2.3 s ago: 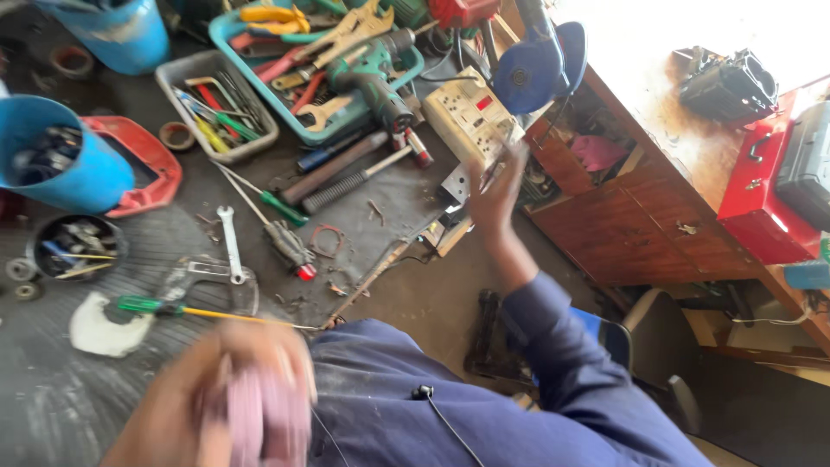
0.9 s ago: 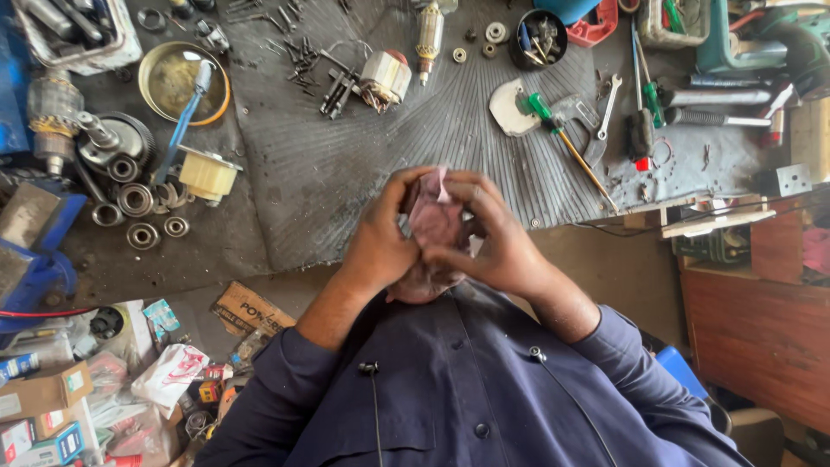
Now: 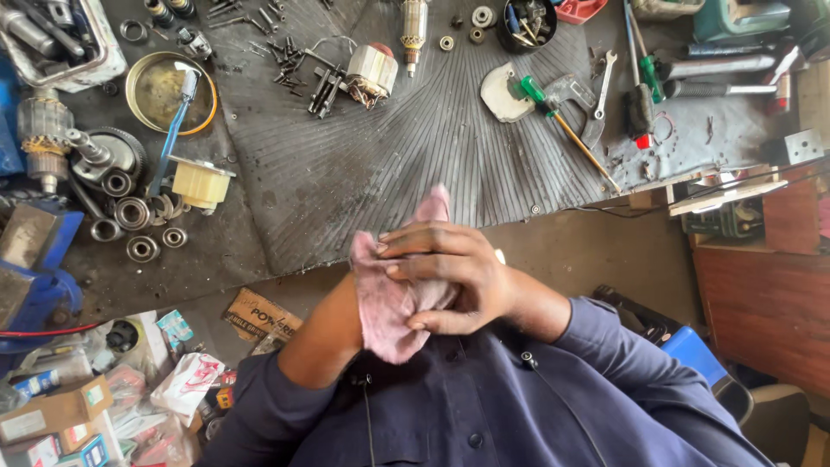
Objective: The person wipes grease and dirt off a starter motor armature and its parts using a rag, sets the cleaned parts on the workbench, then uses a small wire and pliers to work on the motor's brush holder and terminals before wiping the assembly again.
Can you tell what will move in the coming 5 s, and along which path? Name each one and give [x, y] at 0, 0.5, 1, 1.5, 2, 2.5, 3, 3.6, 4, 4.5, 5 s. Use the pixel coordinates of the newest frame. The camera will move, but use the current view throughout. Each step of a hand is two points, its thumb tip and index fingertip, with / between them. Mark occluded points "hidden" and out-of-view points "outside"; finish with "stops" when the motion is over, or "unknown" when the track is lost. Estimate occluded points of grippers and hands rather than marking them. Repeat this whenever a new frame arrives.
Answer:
pink cloth rag: [392, 292] [399, 290] [396, 263] [362, 255] [478, 267] [620, 298] [614, 189] [513, 187] [469, 213] [437, 239] [456, 259]
left hand: [453, 290]/[455, 251] [464, 290]/[456, 259] [446, 270]/[437, 259] [421, 292]/[404, 280] [532, 340]/[520, 310] [643, 352]/[624, 319] [605, 242]/[626, 211] [584, 238]/[575, 211] [464, 170]/[451, 168] [379, 244]/[383, 229] [481, 247]/[501, 219]
right hand: [414, 324]/[397, 266] [445, 305]/[431, 281] [489, 213]/[429, 211] [499, 296]/[497, 222] [540, 288]/[543, 275] [686, 290]/[649, 245] [753, 172]/[654, 115] [682, 154]/[578, 139] [505, 265]/[522, 163] [487, 216]/[497, 192] [455, 257]/[483, 207]

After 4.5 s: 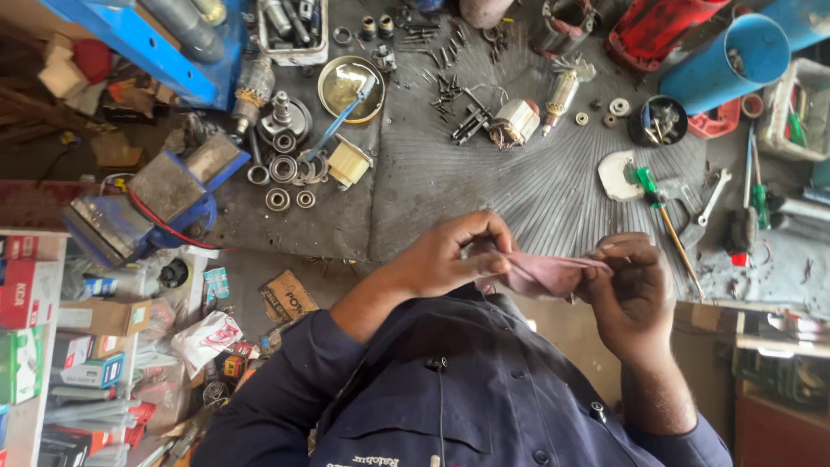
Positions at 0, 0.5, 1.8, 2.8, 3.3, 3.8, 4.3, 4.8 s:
pink cloth rag: [545, 274] [564, 295] [479, 328] [501, 319] [514, 315] [500, 283] [540, 216] [541, 302]
left hand: [501, 259]/[501, 249] [584, 295]/[609, 276] [483, 354]/[474, 327] [508, 299]/[510, 277] [524, 317]/[521, 294] [517, 227]/[507, 266] [529, 224]/[558, 195] [536, 325]/[516, 307]
right hand: [591, 270]/[612, 252] [581, 289]/[619, 254] [476, 414]/[490, 345] [569, 348]/[588, 234] [717, 367]/[611, 247] [668, 427]/[616, 256] [665, 378]/[664, 261] [685, 412]/[660, 253]

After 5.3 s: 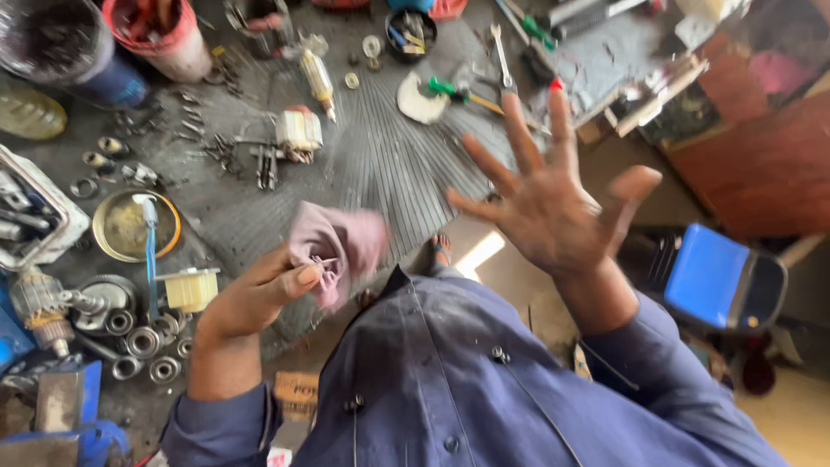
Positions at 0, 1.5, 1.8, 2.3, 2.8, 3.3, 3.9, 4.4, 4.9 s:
pink cloth rag: [337, 246] [403, 213] [489, 170] [486, 178] [421, 221] [351, 251] [370, 225] [414, 252] [381, 194]
motor armature with white fan: [318, 78] [318, 78] [318, 78] [318, 78] [318, 78] [315, 77] [432, 175] [451, 177] [447, 166]
left hand: [339, 270]/[334, 293] [348, 179]/[356, 173] [490, 173]/[498, 165] [485, 197]/[483, 182] [444, 214]/[436, 193] [382, 246]/[374, 220] [394, 205]/[379, 179] [390, 213]/[399, 228] [425, 188]/[411, 161]
right hand: [649, 177]/[535, 90] [458, 222]/[457, 205] [471, 198]/[457, 168] [490, 139]/[475, 124] [341, 100]/[345, 85] [297, 72]/[325, 85] [446, 191]/[428, 161] [465, 192]/[442, 158] [459, 181]/[437, 154]

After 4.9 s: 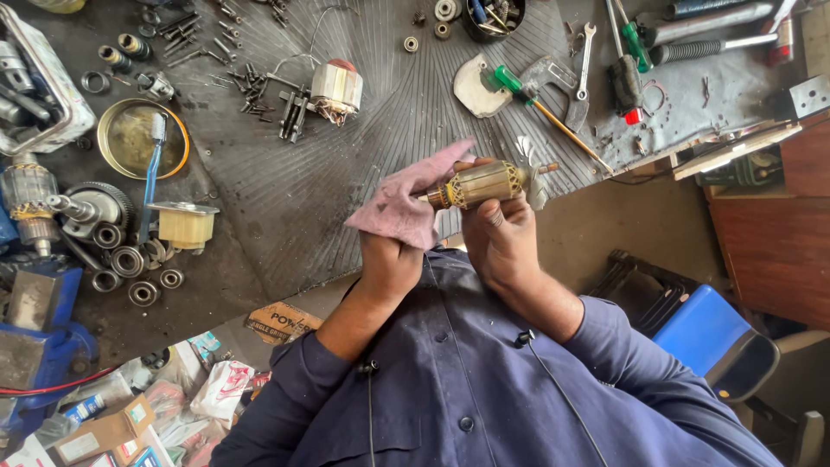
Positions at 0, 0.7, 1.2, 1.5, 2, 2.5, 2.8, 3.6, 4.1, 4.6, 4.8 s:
pink cloth rag: [405, 201] [408, 195] [423, 183] [478, 170] [483, 167] [460, 178] [455, 163] [435, 167] [431, 172] [485, 199] [451, 179]
motor armature with white fan: [485, 184] [502, 181] [512, 167] [537, 168] [562, 165] [531, 166] [525, 171] [515, 171] [509, 186] [523, 243] [472, 196]
left hand: [453, 210]/[448, 174] [441, 210]/[442, 180] [465, 199]/[469, 176] [503, 183]/[521, 159] [504, 168]/[511, 180] [489, 157]/[468, 134] [467, 151]/[471, 154] [475, 169]/[466, 170] [453, 167]/[446, 189] [509, 228]/[486, 218] [454, 169]/[435, 181]
right hand: [492, 207]/[479, 165] [509, 207]/[502, 152] [510, 197]/[511, 146] [527, 195]/[535, 144] [593, 209]/[547, 127] [557, 144]/[549, 142] [554, 160]/[551, 155] [531, 152]/[529, 149] [520, 212]/[520, 188] [523, 259]/[507, 254] [471, 222]/[471, 197]

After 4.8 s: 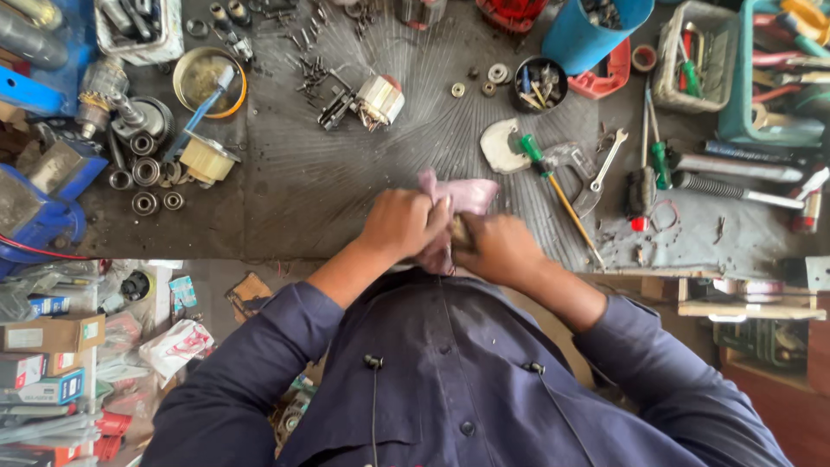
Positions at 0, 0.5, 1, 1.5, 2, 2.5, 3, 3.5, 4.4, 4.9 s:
pink cloth rag: [447, 210] [395, 182] [403, 233] [323, 178] [284, 175] [375, 235] [414, 210] [445, 211] [459, 225] [471, 235]
motor armature with white fan: [462, 233] [430, 233] [405, 278] [419, 243] [409, 252] [413, 272] [437, 243] hidden hidden hidden
left hand: [453, 201]/[433, 207] [413, 202]/[404, 209] [388, 254]/[385, 237] [320, 197]/[342, 179] [328, 181]/[319, 177] [405, 239]/[420, 221] [420, 221]/[410, 214] [441, 218]/[424, 214] [444, 216]/[429, 210] [444, 222]/[432, 215]
right hand: [454, 260]/[463, 237] [424, 268]/[430, 248] [401, 282]/[395, 266] [407, 261]/[420, 227] [381, 277]/[385, 243] [398, 294]/[379, 282] [419, 249]/[437, 236] [439, 247]/[458, 240] [451, 269]/[443, 244] [453, 263]/[468, 240]

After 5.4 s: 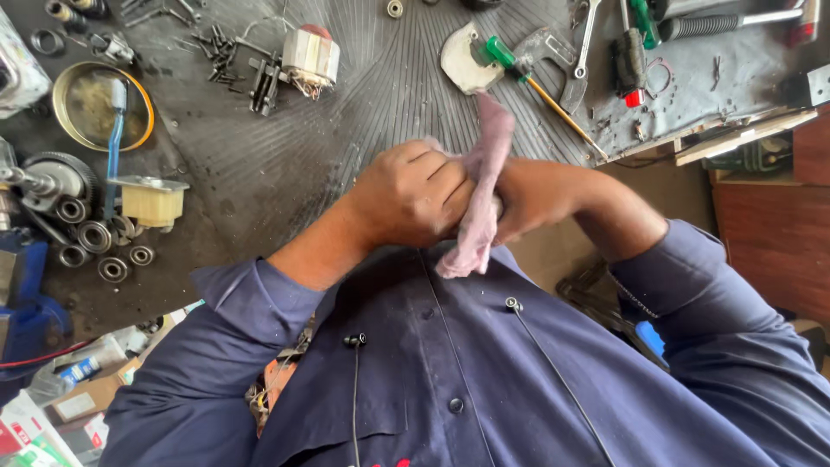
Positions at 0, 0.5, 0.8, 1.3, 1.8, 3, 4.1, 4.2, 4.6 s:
pink cloth rag: [480, 195] [378, 145] [371, 182] [422, 168] [469, 188] [454, 169] [487, 182] [493, 182] [508, 169]
motor armature with white fan: hidden [474, 200] [480, 204] [496, 197] [501, 194] [557, 183] [529, 188] [530, 181] [537, 186]
left hand: [454, 192]/[444, 184] [388, 185]/[389, 179] [365, 201]/[364, 185] [417, 157]/[430, 149] [480, 206]/[467, 167] [477, 185]/[454, 140] [512, 162]/[511, 155] [530, 149]/[530, 148] [550, 143]/[534, 136]
right hand: [477, 241]/[459, 203] [464, 210]/[477, 196] [459, 214]/[477, 197] [477, 218]/[490, 193] [491, 220]/[499, 193] [546, 208]/[539, 208] [519, 220]/[493, 174] [511, 209]/[508, 147] [527, 202]/[517, 158]

